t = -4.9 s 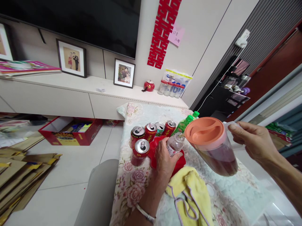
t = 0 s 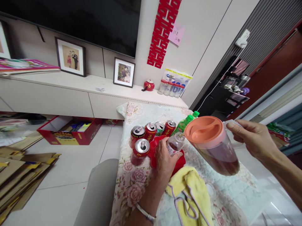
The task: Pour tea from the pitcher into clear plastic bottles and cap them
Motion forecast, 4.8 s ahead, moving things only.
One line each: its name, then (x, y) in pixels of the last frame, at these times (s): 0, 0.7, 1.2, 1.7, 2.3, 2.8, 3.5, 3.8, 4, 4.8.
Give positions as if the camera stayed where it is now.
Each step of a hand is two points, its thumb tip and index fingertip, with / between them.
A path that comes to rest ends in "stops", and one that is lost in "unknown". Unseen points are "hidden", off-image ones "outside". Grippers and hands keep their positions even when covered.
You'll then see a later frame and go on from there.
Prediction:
tea pitcher with orange lid: hidden hidden hidden (207, 145) (206, 142) (205, 141) (213, 138) stops
white bottle cap: (210, 190) (210, 190) (210, 190) (210, 190) (210, 190) (210, 190) (212, 188) (210, 190) (214, 182) (186, 138)

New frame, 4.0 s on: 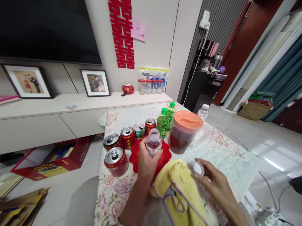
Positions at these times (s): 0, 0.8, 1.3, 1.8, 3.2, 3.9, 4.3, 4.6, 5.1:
white bottle cap: (198, 168) (161, 132) (161, 130) (155, 132) stops
right hand: (194, 171)/(194, 161) (167, 136)/(156, 130) (160, 134)/(154, 125) (157, 136)/(150, 132) (154, 135)/(150, 127) (156, 138)/(149, 130) (156, 134)/(147, 129) (156, 137)/(151, 122) (157, 135)/(151, 120)

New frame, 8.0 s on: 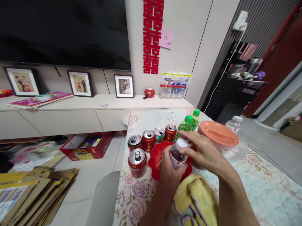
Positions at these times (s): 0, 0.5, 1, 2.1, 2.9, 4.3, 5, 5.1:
right hand: (180, 146)/(175, 133) (181, 145)/(174, 132) (182, 145)/(174, 133) (183, 145)/(174, 132) (182, 147)/(174, 133) (183, 146)/(174, 130) (181, 146)/(178, 127) (183, 146)/(177, 128)

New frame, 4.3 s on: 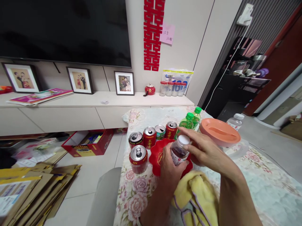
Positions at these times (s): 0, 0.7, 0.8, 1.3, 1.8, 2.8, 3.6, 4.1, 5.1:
clear plastic bottle: (179, 152) (179, 152) (179, 152) (179, 152) (179, 152) (178, 152) (180, 153) (180, 151) (183, 168)
yellow cloth with purple trim: (196, 196) (196, 196) (196, 196) (196, 196) (196, 196) outside (202, 197) (199, 198) (205, 206)
left hand: (184, 161)/(174, 143) (185, 161)/(175, 143) (185, 161)/(175, 143) (184, 162)/(175, 143) (185, 161)/(175, 144) (185, 161)/(174, 144) (189, 162)/(178, 142) (190, 162)/(178, 142) (194, 183)/(174, 152)
right hand: (184, 143)/(176, 127) (182, 143)/(180, 124) (184, 143)/(178, 125) (187, 143)/(177, 127) (184, 142)/(178, 126) (190, 205)/(179, 192) (201, 150)/(203, 138) (199, 158)/(195, 147) (204, 168)/(197, 167)

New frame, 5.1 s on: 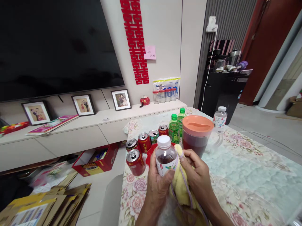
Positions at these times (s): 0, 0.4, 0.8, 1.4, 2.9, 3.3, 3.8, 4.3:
clear plastic bottle: (166, 159) (172, 173) (171, 172) (170, 170) (175, 173) (176, 179) (167, 175) (166, 170)
white bottle cap: (164, 141) (174, 156) (172, 154) (169, 151) (177, 153) (180, 159) (165, 151) (164, 144)
yellow cloth with purple trim: (183, 185) (188, 188) (179, 199) (184, 187) (191, 184) (195, 188) (183, 198) (179, 195)
left hand: (172, 168)/(161, 148) (179, 186)/(164, 156) unknown
right hand: (180, 155)/(177, 156) (180, 155)/(177, 162) (166, 160)/(168, 172) (185, 163)/(180, 162) (190, 160)/(184, 157) (186, 157)/(183, 165) (171, 160)/(170, 173) (178, 161)/(170, 163)

